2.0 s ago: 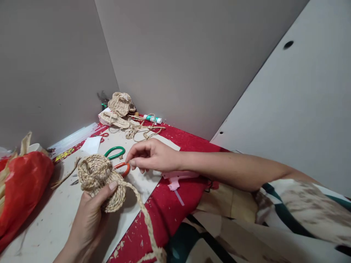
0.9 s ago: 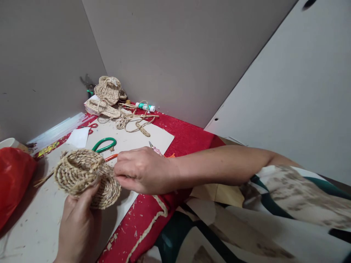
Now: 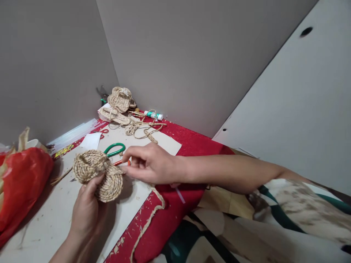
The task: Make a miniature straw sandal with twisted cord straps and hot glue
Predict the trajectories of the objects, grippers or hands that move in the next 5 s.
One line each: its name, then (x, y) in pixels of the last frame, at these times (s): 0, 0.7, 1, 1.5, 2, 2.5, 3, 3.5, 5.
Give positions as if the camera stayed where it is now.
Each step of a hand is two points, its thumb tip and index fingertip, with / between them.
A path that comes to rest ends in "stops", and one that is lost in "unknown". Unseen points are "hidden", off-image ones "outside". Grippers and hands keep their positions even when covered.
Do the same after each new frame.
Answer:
miniature woven straw sandal with cord strap: (98, 174) (94, 174) (93, 175) (92, 178) (94, 178) (98, 178) (97, 176) (97, 175) (128, 155)
left hand: (106, 171)/(105, 165) (104, 171)/(102, 164) (113, 178)/(106, 163) (108, 180)/(104, 165) (114, 181)/(107, 164) (116, 184)/(110, 167) (115, 176)/(110, 161) unknown
right hand: (124, 169)/(125, 167) (117, 177)/(132, 184) (118, 178)/(131, 192) (120, 173)/(120, 172) (115, 175)/(119, 177) (116, 183)/(123, 178) (115, 172)/(120, 171) (119, 180)/(123, 179) (143, 153)/(144, 154)

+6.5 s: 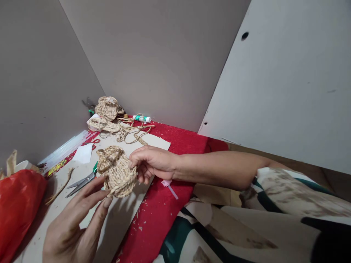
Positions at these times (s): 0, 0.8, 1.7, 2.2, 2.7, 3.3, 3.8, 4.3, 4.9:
miniature woven straw sandal with cord strap: (117, 171) (114, 174) (110, 172) (111, 171) (112, 172) (113, 179) (114, 179) (105, 176) (93, 170)
left hand: (107, 204)/(112, 198) (98, 198)/(99, 188) (98, 194)/(96, 194) (93, 185)/(92, 185) (88, 187)/(97, 182) (106, 190)/(102, 190) (109, 188)/(100, 197) (96, 187)/(88, 196) (87, 186)/(78, 194)
right hand: (129, 168)/(132, 168) (128, 168)/(129, 171) (124, 167)/(126, 169) (125, 167)/(126, 170) (125, 168)/(129, 170) (126, 179)/(131, 179) (124, 181)/(132, 180) (117, 177)/(124, 180) (127, 154)/(130, 155)

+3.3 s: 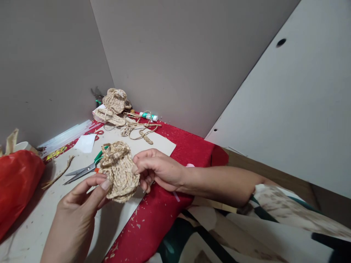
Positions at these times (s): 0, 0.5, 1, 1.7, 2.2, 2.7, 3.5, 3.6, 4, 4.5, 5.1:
miniature woven straw sandal with cord strap: (119, 172) (120, 171) (111, 167) (98, 159) (88, 156) (92, 157) (104, 161) (103, 164) (98, 168) (99, 170) (99, 172)
pink hot glue gun: (186, 168) (186, 168) (186, 168) (186, 168) (167, 168) (164, 136) (171, 138) stops
left hand: (110, 181)/(105, 181) (114, 180)/(102, 188) (101, 177)/(90, 186) (91, 175)/(79, 182) (87, 172)/(75, 178) (89, 173)/(79, 178) (107, 168)/(110, 163) (110, 168)/(112, 163) (112, 171)/(109, 161) (112, 170)/(110, 163) (112, 171)/(110, 164)
right hand: (134, 173)/(139, 174) (132, 175)/(139, 175) (125, 170)/(131, 174) (138, 147)/(138, 149) (176, 171)/(165, 163) (148, 139)/(142, 137) (111, 164)/(123, 164) (111, 166)/(123, 166) (113, 169)/(123, 171) (112, 177)/(119, 168) (110, 167)/(118, 171)

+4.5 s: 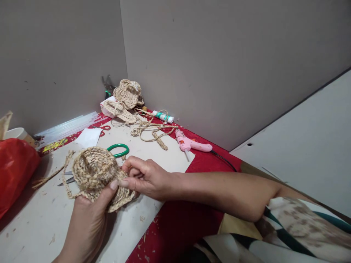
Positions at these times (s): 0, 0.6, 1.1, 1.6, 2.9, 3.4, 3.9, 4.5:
miniature woven straw sandal with cord strap: (102, 178) (102, 181) (110, 184) (102, 185) (106, 182) (102, 180) (101, 176) (103, 171)
left hand: (119, 179)/(115, 167) (119, 181)/(116, 168) (121, 184)/(121, 178) (111, 191)/(115, 177) (117, 183)/(119, 173) (114, 178)/(114, 170) (107, 174)/(106, 170) (113, 184)/(112, 167)
right hand: (119, 190)/(128, 178) (118, 177)/(127, 182) (121, 182)/(130, 187) (134, 156)/(132, 162) (121, 179)/(128, 188) (124, 163)/(133, 181) (124, 195)/(117, 189) (121, 179)/(122, 176)

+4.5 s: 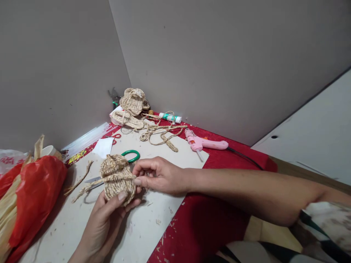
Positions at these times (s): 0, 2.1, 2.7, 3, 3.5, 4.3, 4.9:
miniature woven straw sandal with cord strap: (118, 178) (127, 172) (123, 170) (114, 169) (117, 171) (124, 171) (124, 172)
left hand: (128, 190)/(126, 174) (123, 190)/(134, 176) (105, 175)/(114, 160) (93, 173)/(104, 156) (99, 179)/(107, 159) (115, 184)/(129, 174) (115, 181)/(126, 171)
right hand: (134, 185)/(135, 183) (135, 201)/(145, 205) (144, 174)/(141, 176) (137, 182)/(133, 173) (143, 183)/(137, 186) (134, 209)/(131, 206) (132, 211)/(126, 193)

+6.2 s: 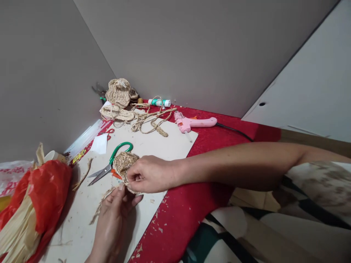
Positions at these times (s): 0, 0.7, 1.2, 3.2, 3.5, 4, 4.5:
scissors with green and orange handles: (110, 167) (110, 167) (110, 167) (119, 144) (176, 191) (165, 193) (160, 199)
left hand: (128, 184)/(132, 186) (129, 201)/(129, 195) (129, 200)/(131, 209) (123, 193)/(127, 196) (123, 193)/(126, 194) (121, 194)/(127, 195) (128, 196)/(133, 198)
right hand: (133, 186)/(137, 189) (133, 192)/(139, 195) (134, 191)/(139, 194) (130, 151)/(135, 148) (210, 214)/(194, 196) (190, 207)/(186, 197) (181, 215)/(181, 203)

